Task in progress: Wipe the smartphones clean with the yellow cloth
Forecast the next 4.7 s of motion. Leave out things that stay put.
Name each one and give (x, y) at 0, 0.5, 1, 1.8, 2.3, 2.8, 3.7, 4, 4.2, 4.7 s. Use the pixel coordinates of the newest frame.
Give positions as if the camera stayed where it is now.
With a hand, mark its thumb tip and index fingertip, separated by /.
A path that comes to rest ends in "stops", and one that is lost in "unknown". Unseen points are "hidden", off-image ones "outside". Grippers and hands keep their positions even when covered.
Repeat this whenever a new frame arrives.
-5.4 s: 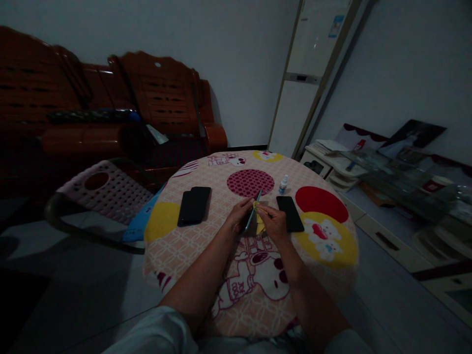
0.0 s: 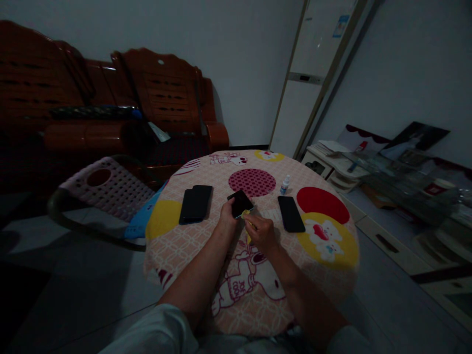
teal-backed smartphone: hidden (241, 204) (239, 203) (237, 201) (249, 207) (252, 211) (251, 212) (251, 211) (250, 210) (252, 213)
yellow cloth: (247, 222) (243, 216) (242, 223) (244, 224) (250, 221) (257, 216) (256, 219) (254, 222) (254, 222) (260, 218)
right hand: (247, 222)/(240, 217) (243, 224)/(237, 221) (242, 226)/(235, 223) (243, 223)/(237, 219) (251, 217)/(244, 211) (260, 212)/(253, 205) (259, 212)/(254, 205) (255, 214)/(250, 208) (255, 214)/(249, 208) (263, 210)/(258, 204)

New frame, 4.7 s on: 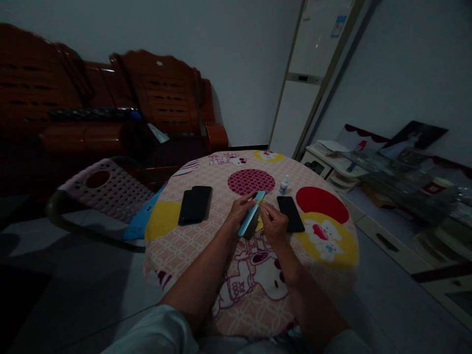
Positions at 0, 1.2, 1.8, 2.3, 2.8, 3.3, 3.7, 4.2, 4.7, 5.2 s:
teal-backed smartphone: (251, 213) (249, 211) (251, 213) (252, 215) (252, 217) (244, 210) (237, 204) (241, 205) (251, 202) (257, 203)
yellow cloth: (260, 218) (254, 222) (258, 220) (262, 217) (265, 218) (251, 225) (259, 221) (260, 222) stops
right hand: (263, 210)/(258, 204) (255, 215)/(250, 208) (260, 211)/(256, 206) (266, 209)/(261, 202) (269, 207)/(266, 201) (249, 218)/(244, 212) (259, 212)/(254, 208) (260, 211)/(260, 207) (247, 215)/(258, 196) (252, 213)/(263, 195)

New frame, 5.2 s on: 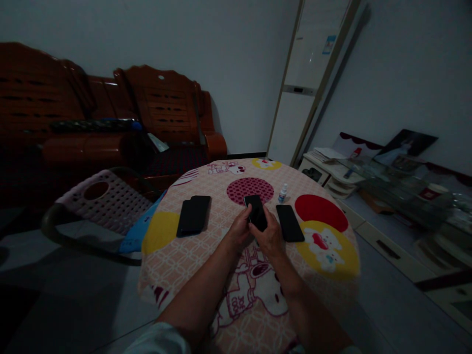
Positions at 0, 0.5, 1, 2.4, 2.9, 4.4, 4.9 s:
teal-backed smartphone: (257, 212) (280, 210) (287, 217) (288, 217) (287, 217) (292, 223) (292, 223)
black smartphone: (195, 214) (195, 214) (195, 214) (195, 214) (195, 214) (206, 211) (216, 215)
left hand: (252, 205)/(260, 207) (247, 203)/(250, 199) (247, 205)/(248, 201) (250, 207)/(250, 204) (244, 205)/(242, 201) (214, 210)/(199, 200) (218, 213)/(209, 203)
right hand: (252, 223)/(263, 205) (275, 217)/(285, 206) (284, 221)/(294, 212) (281, 221)/(296, 212) (281, 218)/(290, 209) (262, 229)/(264, 226) (260, 226)/(261, 227)

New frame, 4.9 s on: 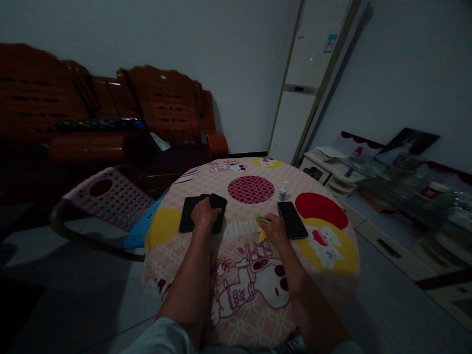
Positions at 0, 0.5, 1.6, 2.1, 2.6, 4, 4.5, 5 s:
yellow cloth: (261, 227) (265, 221) (254, 218) (257, 216) (270, 215) (265, 219) (260, 220) (254, 223)
black smartphone: (217, 211) (228, 205) (256, 219) (258, 221) (258, 230) (251, 218) (248, 216) (246, 215)
left hand: (219, 210)/(210, 201) (225, 199)/(228, 199) (249, 203)/(263, 214) (252, 205)/(262, 220) (260, 209)/(270, 225) (246, 202)/(263, 212) (245, 201)/(258, 213) (240, 200)/(256, 209)
right hand: (260, 223)/(261, 224) (264, 216)/(264, 217) (254, 221)/(251, 217) (257, 221)/(253, 215) (271, 213)/(268, 207) (265, 217)/(260, 213) (259, 222)/(255, 219) (255, 228)/(249, 223)

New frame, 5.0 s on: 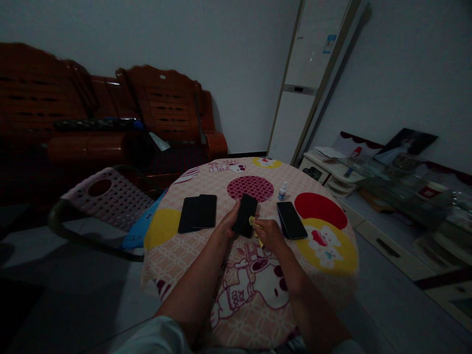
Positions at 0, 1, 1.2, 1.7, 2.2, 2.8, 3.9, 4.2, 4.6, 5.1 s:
yellow cloth: (253, 223) (268, 219) (267, 219) (265, 218) (248, 228) (259, 219) (264, 217) (253, 221) (250, 221) (238, 229)
black smartphone: (245, 215) (251, 223) (251, 226) (251, 230) (252, 218) (251, 224) (250, 228) (252, 221) (254, 217) (246, 212)
left hand: (240, 200)/(256, 209) (252, 207)/(265, 219) (256, 210)/(263, 222) (259, 213)/(263, 225) (246, 201)/(257, 217) (248, 204)/(261, 219) (251, 207)/(261, 226) (246, 202)/(258, 217) (245, 201)/(261, 214) (233, 198)/(254, 204)
right hand: (254, 228)/(248, 223) (269, 214)/(265, 213) (268, 214)/(264, 209) (265, 215)/(262, 208) (245, 228)/(240, 223) (258, 219)/(254, 213) (263, 216)/(260, 209) (252, 223)/(247, 217) (250, 224)/(244, 217) (239, 235)/(232, 229)

